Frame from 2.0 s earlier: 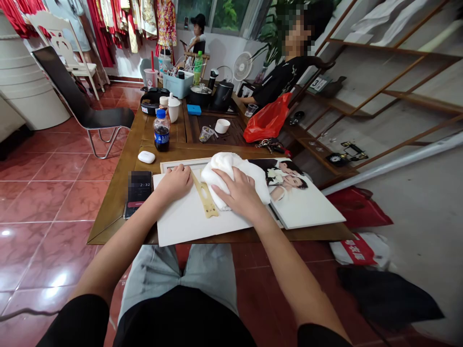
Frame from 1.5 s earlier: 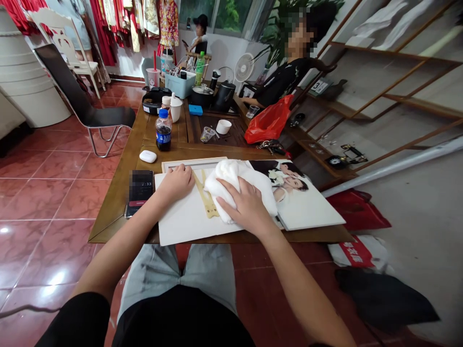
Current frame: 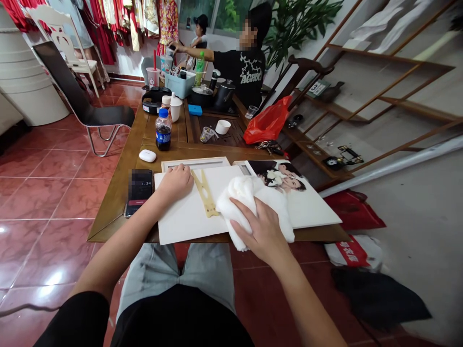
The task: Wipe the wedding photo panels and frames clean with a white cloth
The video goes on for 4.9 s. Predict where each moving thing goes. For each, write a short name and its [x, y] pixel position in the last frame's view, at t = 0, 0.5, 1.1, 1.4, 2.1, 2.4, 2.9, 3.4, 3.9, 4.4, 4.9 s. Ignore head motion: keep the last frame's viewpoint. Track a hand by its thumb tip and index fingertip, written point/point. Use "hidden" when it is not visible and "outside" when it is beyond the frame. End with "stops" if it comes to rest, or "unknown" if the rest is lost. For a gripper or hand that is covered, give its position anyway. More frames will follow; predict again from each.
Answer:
white cloth: [255, 208] [228, 195] [227, 186] [236, 206] [193, 223] [225, 220] [252, 208] [234, 174] [249, 204] [222, 211] [214, 216]
right hand: [233, 221]/[230, 199] [208, 205]/[203, 188] [206, 196]/[203, 180] [214, 221]/[210, 202] [169, 258]/[162, 234] [204, 241]/[199, 219] [229, 218]/[227, 200] [213, 180]/[213, 165] [227, 215]/[225, 195] [200, 226]/[194, 205] [193, 234]/[187, 214]

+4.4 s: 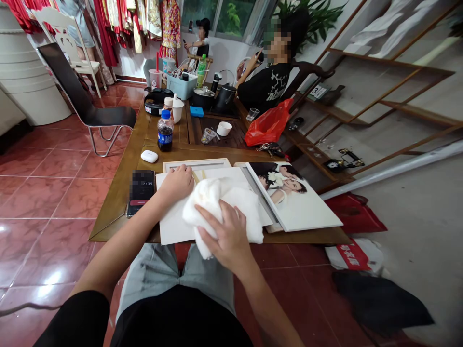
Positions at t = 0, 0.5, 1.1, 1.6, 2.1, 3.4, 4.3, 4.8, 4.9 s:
white cloth: [223, 212] [215, 217] [250, 204] [222, 199] [253, 191] [223, 175] [237, 172] [256, 209] [257, 213]
right hand: [201, 226]/[195, 206] [194, 235]/[188, 214] [230, 214]/[226, 198] [201, 211]/[197, 194] [233, 194]/[231, 181] [205, 180]/[203, 167] [219, 176]/[218, 165] [233, 220]/[229, 203] [235, 224]/[231, 206]

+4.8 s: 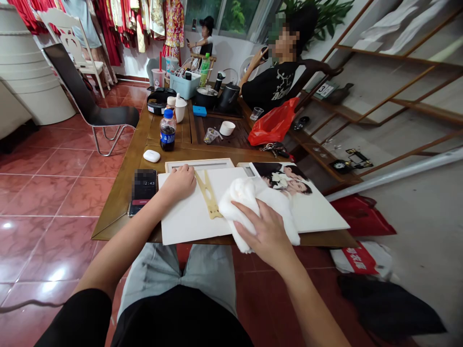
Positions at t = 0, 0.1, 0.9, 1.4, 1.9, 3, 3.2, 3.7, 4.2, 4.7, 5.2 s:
white cloth: [259, 210] [261, 214] [228, 174] [239, 196] [245, 219] [224, 221] [220, 222] [212, 213] [200, 224] [202, 222] [266, 214]
right hand: [236, 221]/[231, 203] [238, 225]/[233, 206] [209, 179]/[207, 166] [217, 209]/[213, 191] [224, 237]/[217, 216] [200, 241]/[194, 219] [197, 246]/[190, 222] [183, 228]/[182, 206] [173, 247]/[169, 222] [177, 238]/[175, 217] [241, 220]/[243, 204]

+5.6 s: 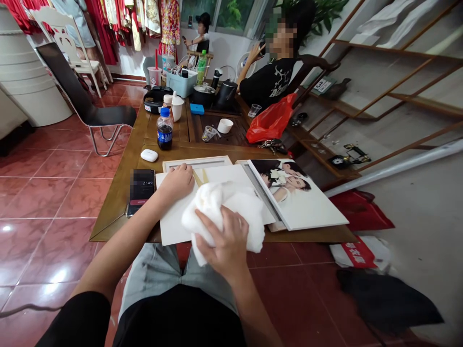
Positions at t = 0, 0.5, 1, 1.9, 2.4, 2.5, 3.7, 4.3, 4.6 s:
white cloth: [223, 217] [226, 216] [245, 206] [255, 193] [226, 185] [237, 183] [245, 175] [258, 212] [215, 221]
right hand: [199, 231]/[197, 211] [203, 229]/[199, 210] [221, 212]/[220, 195] [233, 195]/[232, 182] [206, 192]/[203, 177] [217, 187]/[216, 174] [227, 179]/[226, 167] [236, 225]/[232, 206] [190, 242]/[185, 220]

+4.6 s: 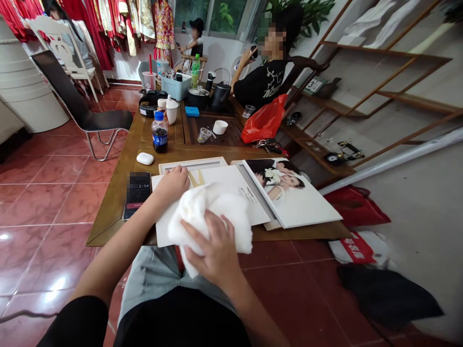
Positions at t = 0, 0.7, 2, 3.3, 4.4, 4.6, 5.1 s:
white cloth: [210, 222] [256, 212] [218, 198] [244, 184] [246, 197] [251, 210] [233, 181]
right hand: [186, 244]/[181, 222] [232, 219]/[232, 200] [198, 205]/[196, 190] [222, 181]/[224, 170] [223, 208]/[221, 191] [228, 219]/[225, 201] [211, 187]/[212, 173]

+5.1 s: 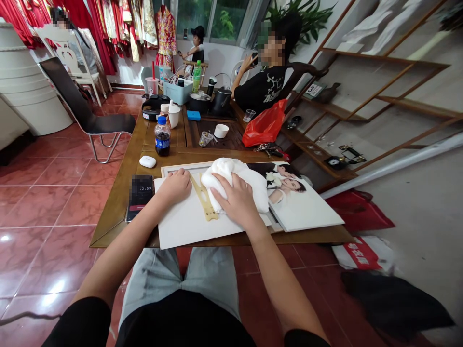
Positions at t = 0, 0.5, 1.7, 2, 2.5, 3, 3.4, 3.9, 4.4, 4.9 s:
white cloth: [235, 184] [241, 208] hidden [414, 178] [330, 175] [353, 181] stops
dark wedding photo panel with white back and yellow stand: [209, 205] [209, 206] [207, 204] [207, 204] [210, 205] [210, 204] [207, 205] [208, 208] [275, 180] [221, 189]
left hand: [188, 179]/[187, 180] [188, 179]/[188, 180] [187, 177]/[188, 175] [180, 178]/[184, 175] [154, 210]/[168, 200] [157, 212]/[168, 204] [153, 210]/[166, 201] [152, 215]/[168, 202] [141, 195]/[132, 168] [165, 175]/[161, 161]
right hand: [213, 190]/[214, 176] [225, 214]/[224, 197] [261, 225]/[273, 205] [288, 203]/[298, 182] [274, 187]/[274, 173] [271, 203]/[249, 194] [267, 209]/[241, 200] [271, 217]/[247, 205] [346, 208]/[349, 192] [283, 175]/[270, 174]

